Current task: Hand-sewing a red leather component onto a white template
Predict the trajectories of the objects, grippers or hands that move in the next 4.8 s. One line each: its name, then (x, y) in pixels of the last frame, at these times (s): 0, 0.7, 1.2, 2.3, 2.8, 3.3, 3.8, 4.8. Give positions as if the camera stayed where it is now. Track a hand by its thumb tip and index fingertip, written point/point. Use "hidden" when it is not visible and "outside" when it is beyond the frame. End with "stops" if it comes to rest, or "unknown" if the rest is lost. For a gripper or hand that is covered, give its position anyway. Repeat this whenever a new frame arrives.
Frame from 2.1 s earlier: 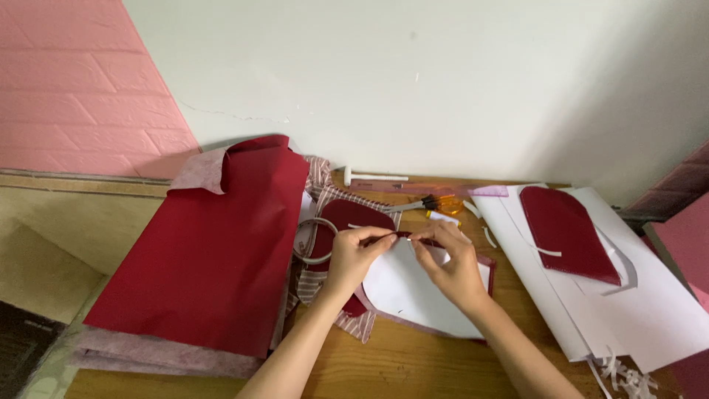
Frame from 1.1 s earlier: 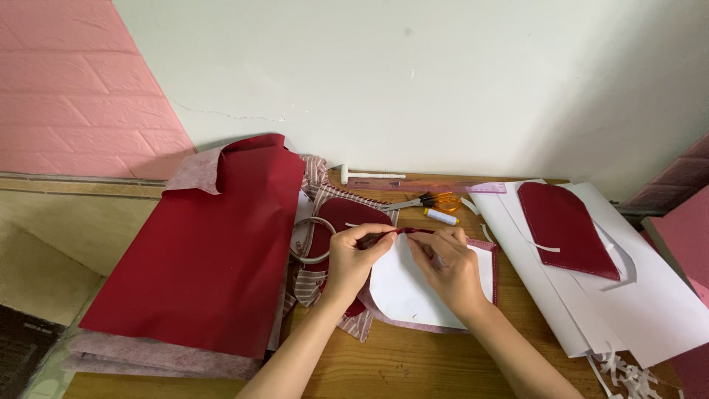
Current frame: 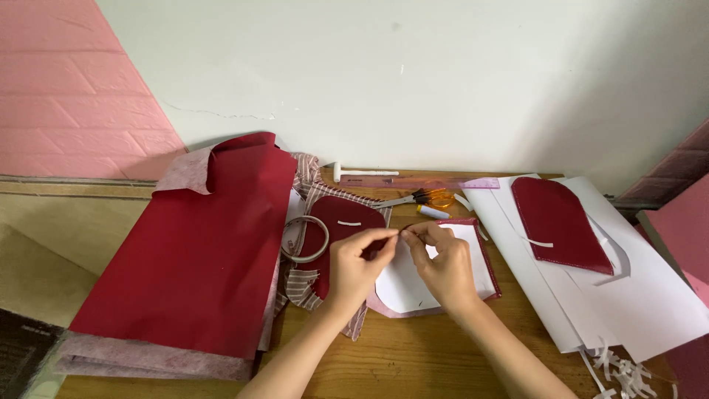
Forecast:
red leather piece with white template: (430, 269) (415, 275) (412, 284) (415, 302) (427, 319) (418, 318) (423, 329) (422, 313)
sewing needle with white thread: (401, 232) hidden hidden outside (429, 222) (410, 245) (411, 253) (415, 240)
left hand: (395, 240)/(398, 233) (382, 233)/(385, 225) (380, 237)/(382, 232) (383, 236)/(385, 232) (400, 251)/(403, 245) (400, 250)/(403, 245) (406, 258)/(408, 252) (402, 248)/(401, 243)
right hand: (406, 234)/(406, 236) (423, 220)/(418, 225) (418, 226)/(417, 234) (700, 238)/outside (440, 227)/(436, 221) (412, 246)/(412, 246) (416, 250)/(415, 253) (423, 242)/(418, 241)

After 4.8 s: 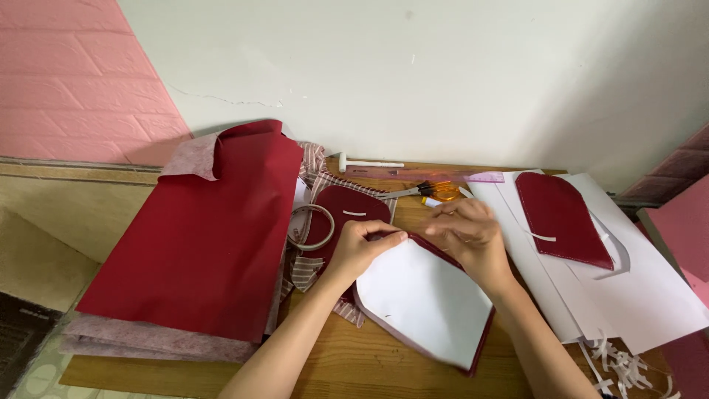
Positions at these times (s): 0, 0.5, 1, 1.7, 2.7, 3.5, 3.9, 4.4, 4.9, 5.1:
red leather piece with white template: (425, 301) (414, 274) (416, 261) (429, 272) (442, 260) (419, 268) (427, 312) (420, 301) (426, 308) (421, 310)
sewing needle with white thread: (421, 231) (489, 189) (581, 202) (405, 229) (407, 228) (415, 236) (418, 240) (697, 250) (437, 212) (413, 235)
left hand: (408, 238)/(407, 233) (386, 223)/(384, 220) (382, 216)/(384, 211) (399, 226)/(399, 222) (402, 227)/(406, 219) (387, 221)/(391, 216) (413, 241)/(413, 240) (396, 234)/(399, 233) (404, 236)/(407, 233) (404, 240)/(409, 238)
right hand: (429, 233)/(423, 231) (508, 198)/(497, 206) (635, 190)/(637, 192) (413, 243)/(412, 233) (412, 235)/(413, 237) (453, 209)/(446, 210) (421, 232)/(416, 235) outside (444, 217)/(443, 211) (420, 236)/(418, 234)

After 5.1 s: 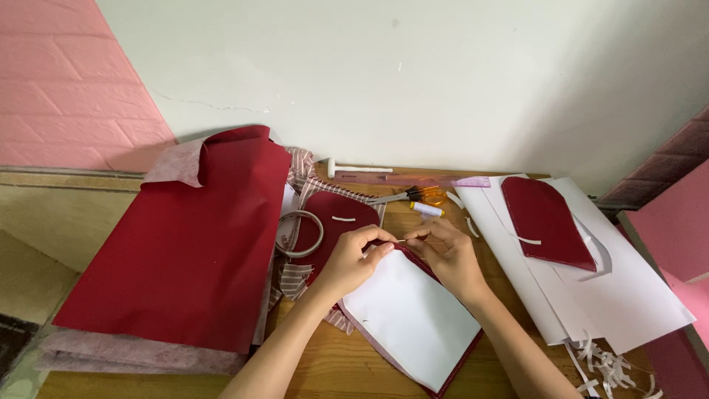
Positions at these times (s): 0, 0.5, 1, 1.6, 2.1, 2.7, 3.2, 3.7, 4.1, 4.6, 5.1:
red leather piece with white template: (410, 316) (408, 319) (411, 322) (413, 320) (410, 298) (415, 298) (419, 293) (415, 291) (423, 282) stops
sewing needle with white thread: (401, 241) (403, 247) (402, 252) (404, 243) (446, 215) (509, 199) (404, 252) (405, 241) (398, 242) (405, 237) (404, 236)
left hand: (392, 245)/(397, 243) (394, 248)/(400, 247) (398, 252)/(402, 250) (398, 250)/(398, 245) (383, 238)/(379, 236) (380, 233)/(381, 230) (385, 229)/(391, 234) (386, 235)/(387, 229) (389, 235)/(394, 229) (393, 235)/(395, 229) (395, 237)/(395, 231)
right hand: (408, 242)/(407, 239) (410, 247)/(405, 247) (407, 251)/(406, 252) (407, 250)/(404, 238) (467, 218)/(463, 225) (520, 206)/(517, 203) (408, 254)/(406, 255) (413, 245)/(409, 242) (403, 257)/(400, 245) (409, 251)/(410, 244) (410, 250)/(410, 241)

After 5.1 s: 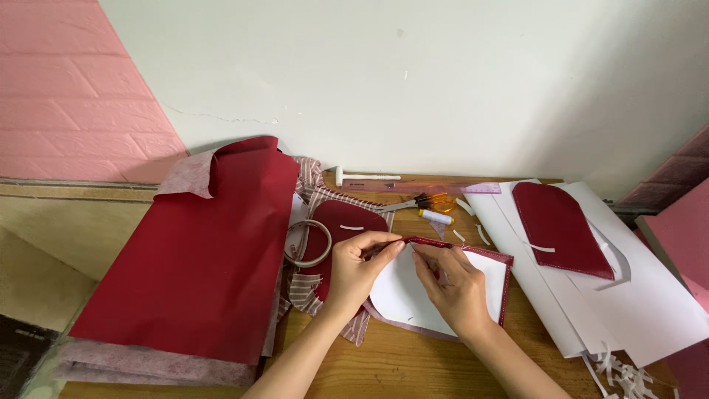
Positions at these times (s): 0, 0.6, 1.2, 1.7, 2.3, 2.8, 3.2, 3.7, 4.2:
red leather piece with white template: (434, 290) (435, 291) (437, 290) (424, 274) (420, 285) (427, 339) (428, 329) (420, 325) (424, 329)
sewing needle with white thread: (411, 245) (411, 247) (413, 246) hidden hidden (419, 266) (556, 199) (626, 211) (415, 253)
left hand: (402, 246)/(401, 239) (401, 247)/(402, 242) (405, 248)/(410, 243) (382, 236)/(386, 230) (372, 231)/(369, 224) (414, 270)/(414, 264) (404, 257)/(404, 252) (397, 251)/(399, 250) (407, 256)/(410, 257)
right hand: (417, 259)/(417, 250) (418, 260)/(418, 250) (419, 251)/(419, 256) (409, 260)/(407, 268) (495, 218)/(488, 205) (420, 263)/(416, 267) (565, 202)/(568, 200) (638, 210)/(639, 210) (422, 254)/(419, 252)

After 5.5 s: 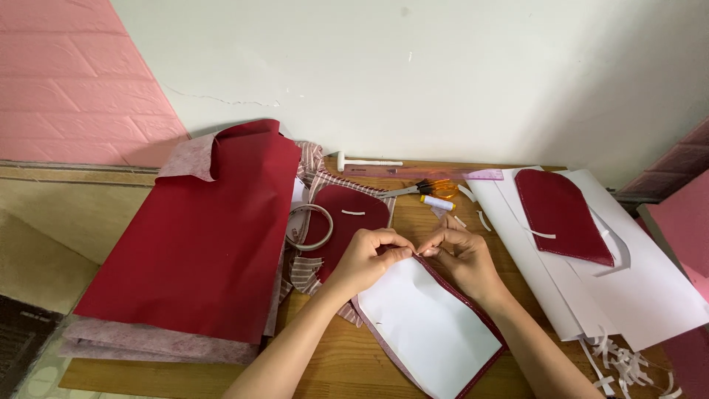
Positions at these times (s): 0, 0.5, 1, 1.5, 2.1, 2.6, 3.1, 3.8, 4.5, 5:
red leather piece with white template: (428, 325) (428, 326) (431, 330) (431, 334) (434, 306) (419, 255) (408, 236) (435, 286) stops
sewing needle with white thread: (418, 253) (415, 252) (421, 236) (420, 253) (410, 239) (361, 371) (384, 369) (413, 235) stops
left hand: (413, 252)/(415, 250) (411, 249)/(413, 248) (415, 251)/(418, 251) (413, 252)/(416, 250) (410, 239)/(408, 239) (375, 214)/(377, 214) (363, 205)/(362, 204) (409, 237)/(406, 223) (404, 235)/(404, 227) (406, 236)/(407, 231)
right hand: (421, 251)/(420, 252) (418, 252)/(418, 253) (428, 245)/(424, 234) (420, 251)/(424, 254) (416, 244)/(415, 243) (373, 361)/(359, 362) (389, 359)/(355, 317) (418, 242)/(417, 238) stops

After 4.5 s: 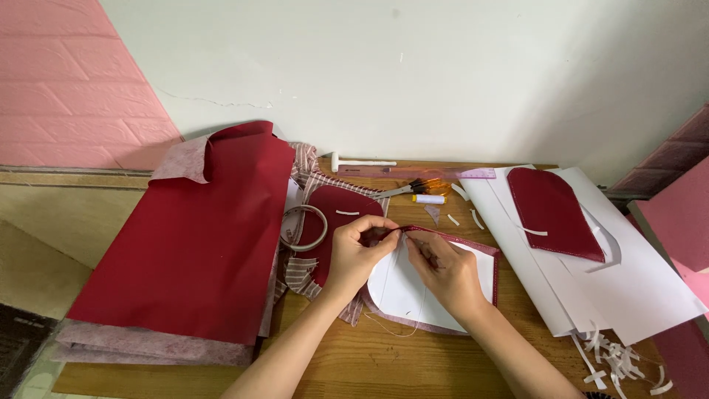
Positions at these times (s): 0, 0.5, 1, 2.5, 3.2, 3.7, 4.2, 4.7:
red leather piece with white template: (428, 283) (430, 281) (439, 270) (409, 243) (419, 306) (413, 294) (418, 306) (416, 311)
sewing needle with white thread: (404, 234) (405, 235) (407, 232) hidden (437, 205) (629, 203) (409, 229) (407, 235)
left hand: (397, 234)/(397, 226) (399, 235)/(400, 230) (402, 235)/(404, 228) (367, 208)/(369, 204) (397, 240)/(400, 233) (384, 229)/(387, 224) (398, 238)/(401, 232) (399, 242)/(405, 237)
right hand: (412, 245)/(408, 240) (415, 245)/(411, 241) (415, 240)/(412, 235) (558, 199)/(515, 210) (449, 201)/(443, 204) (682, 187)/(683, 189) (418, 229)/(419, 225) (412, 234)/(410, 237)

